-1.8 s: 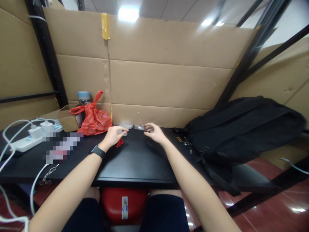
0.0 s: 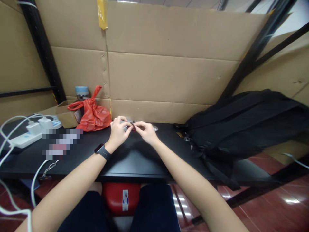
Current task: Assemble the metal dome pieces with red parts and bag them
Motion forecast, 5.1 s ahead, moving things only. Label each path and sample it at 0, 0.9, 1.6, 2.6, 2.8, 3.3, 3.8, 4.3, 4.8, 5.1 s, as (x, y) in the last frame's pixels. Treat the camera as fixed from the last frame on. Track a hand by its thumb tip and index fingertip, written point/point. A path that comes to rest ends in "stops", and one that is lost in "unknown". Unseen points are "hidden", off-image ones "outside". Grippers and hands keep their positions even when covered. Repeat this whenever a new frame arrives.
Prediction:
silver metal dome piece: (134, 126) (134, 126) (138, 139) stops
silver metal dome piece: hidden hidden hidden (148, 125) (137, 126) (132, 126) stops
small red plastic part: (132, 127) (133, 128) (138, 137) stops
small red plastic part: hidden hidden hidden (126, 130) (127, 128) (130, 126) (130, 126) (132, 126) hidden hidden
left hand: (132, 127)/(131, 127) (132, 127)/(132, 126) (124, 128)/(124, 125) (126, 130)/(127, 131) (127, 128)/(127, 128) (132, 127)/(130, 124) (132, 127)/(130, 125) (134, 128)/(130, 126) (133, 127)/(129, 122) (132, 127)/(129, 123)
right hand: (134, 127)/(132, 127) (135, 127)/(135, 130) (139, 130)/(140, 133) (145, 128)/(147, 124) (137, 130)/(137, 125) (130, 133)/(133, 123) (130, 132)/(133, 123) stops

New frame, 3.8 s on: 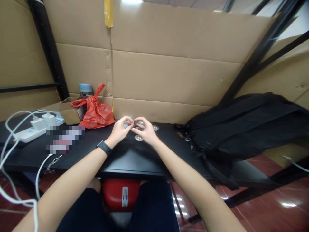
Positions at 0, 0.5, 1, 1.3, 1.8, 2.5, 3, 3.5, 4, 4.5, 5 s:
right hand: (133, 130)/(135, 122) (136, 131)/(137, 122) (135, 131)/(138, 122) (134, 131)/(137, 122) (134, 129)/(137, 126) (136, 131)/(139, 121) (136, 132)/(138, 122) (136, 130)/(139, 123) (137, 126)/(136, 125) stops

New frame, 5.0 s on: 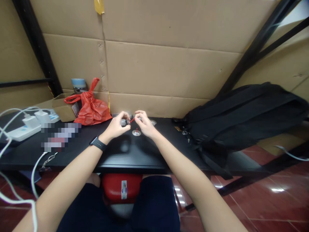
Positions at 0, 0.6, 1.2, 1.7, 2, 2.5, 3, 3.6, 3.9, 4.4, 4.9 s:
silver metal dome piece: (137, 133) (135, 132) (132, 125) (134, 122) (135, 122) (142, 122) hidden hidden hidden hidden hidden
silver metal dome piece: (128, 121) (128, 126) (130, 125) (133, 122) (134, 122) (141, 122) hidden hidden hidden hidden hidden
small red plastic part: (132, 120) (126, 125) (129, 124) (130, 123) (131, 124) hidden hidden hidden hidden hidden hidden
small clear zip bag: hidden hidden hidden (121, 123) (121, 123) (133, 128) (134, 132) (132, 133) (133, 131) (133, 131) (132, 129)
left hand: (130, 126)/(131, 121) (127, 125)/(127, 127) (129, 125)/(129, 127) (116, 120)/(118, 122) (115, 124)/(118, 124) (133, 132)/(131, 128) (136, 139)/(132, 131) (136, 140)/(133, 127) (136, 140)/(133, 123) (129, 134)/(129, 130) (128, 128)/(126, 132)
right hand: (134, 119)/(134, 121) (136, 131)/(134, 127) (131, 123)/(132, 122) (132, 127)/(132, 119) (133, 127)/(133, 119) (140, 128)/(138, 120) (141, 140)/(142, 135) (139, 137)/(136, 132) (135, 131)/(133, 126) (139, 132)/(137, 129) (137, 128)/(140, 132)

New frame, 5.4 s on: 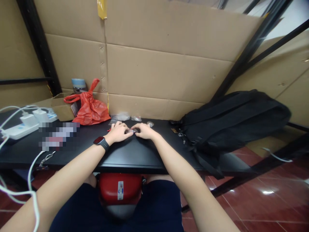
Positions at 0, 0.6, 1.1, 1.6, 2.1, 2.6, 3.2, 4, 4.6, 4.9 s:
silver metal dome piece: hidden hidden hidden (150, 123) (151, 124) (151, 123) (151, 118) (128, 112) (128, 118) (128, 118)
small red plastic part: hidden hidden hidden hidden hidden hidden (118, 123) (126, 111) (127, 117) (128, 117)
small clear zip bag: (132, 131) (129, 129) (145, 118) stops
left hand: (132, 134)/(130, 133) (126, 129)/(124, 132) (118, 125)/(119, 126) (118, 128)/(119, 128) (113, 136)/(112, 136) (117, 125)/(115, 128) (117, 125)/(119, 126) (126, 114)/(127, 116) (127, 119)/(128, 121) (128, 120)/(128, 121)
right hand: (136, 134)/(131, 130) (133, 132)/(132, 124) (148, 121)/(149, 116) (148, 118)/(151, 116) (149, 126)/(149, 123) (150, 126)/(149, 122) (150, 121)/(150, 117) (127, 119)/(130, 112) (126, 124)/(130, 117) (126, 124)/(130, 117)

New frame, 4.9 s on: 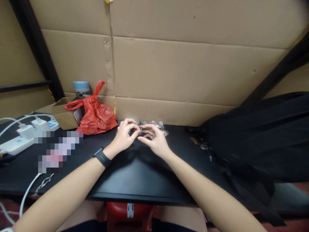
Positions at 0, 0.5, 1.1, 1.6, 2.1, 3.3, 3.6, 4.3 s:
silver metal dome piece: (141, 131) (142, 131) (146, 146) stops
silver metal dome piece: hidden hidden (165, 132) (165, 132) (163, 131) (143, 135) (144, 134) (136, 138)
small red plastic part: (140, 131) (142, 131) (148, 143) stops
small red plastic part: hidden hidden hidden hidden (136, 136) (141, 137) stops
left hand: (139, 131)/(139, 132) (139, 131)/(139, 132) (128, 145)/(127, 144) (129, 144)/(127, 146) (136, 137)/(135, 137) (140, 133)/(140, 134) (140, 133)/(140, 134) (141, 140)/(141, 140)
right hand: (138, 139)/(142, 128) (143, 133)/(142, 133) (147, 142)/(150, 146) (164, 135)/(163, 132) (163, 132)/(163, 129) (142, 133)/(144, 136) (144, 131)/(143, 137) (143, 135)/(143, 139)

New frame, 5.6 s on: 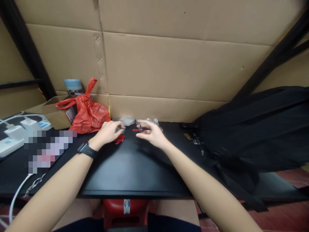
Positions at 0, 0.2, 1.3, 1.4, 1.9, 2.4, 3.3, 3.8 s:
small clear zip bag: (122, 128) (122, 128) (143, 140) (142, 138) (139, 137) (142, 140) (138, 135) (138, 138)
left hand: (124, 131)/(124, 130) (119, 133)/(118, 136) (138, 151)/(144, 150) (140, 151)/(145, 149) (142, 154)/(145, 150) (141, 156)/(146, 151) (133, 137)/(132, 140) (136, 141)/(133, 139)
right hand: (136, 136)/(137, 125) (139, 137)/(144, 131) (149, 148)/(149, 142) (149, 150)/(150, 144) (146, 148)/(147, 143) (142, 137)/(141, 134) (143, 137)/(143, 137) (139, 142)/(137, 137)

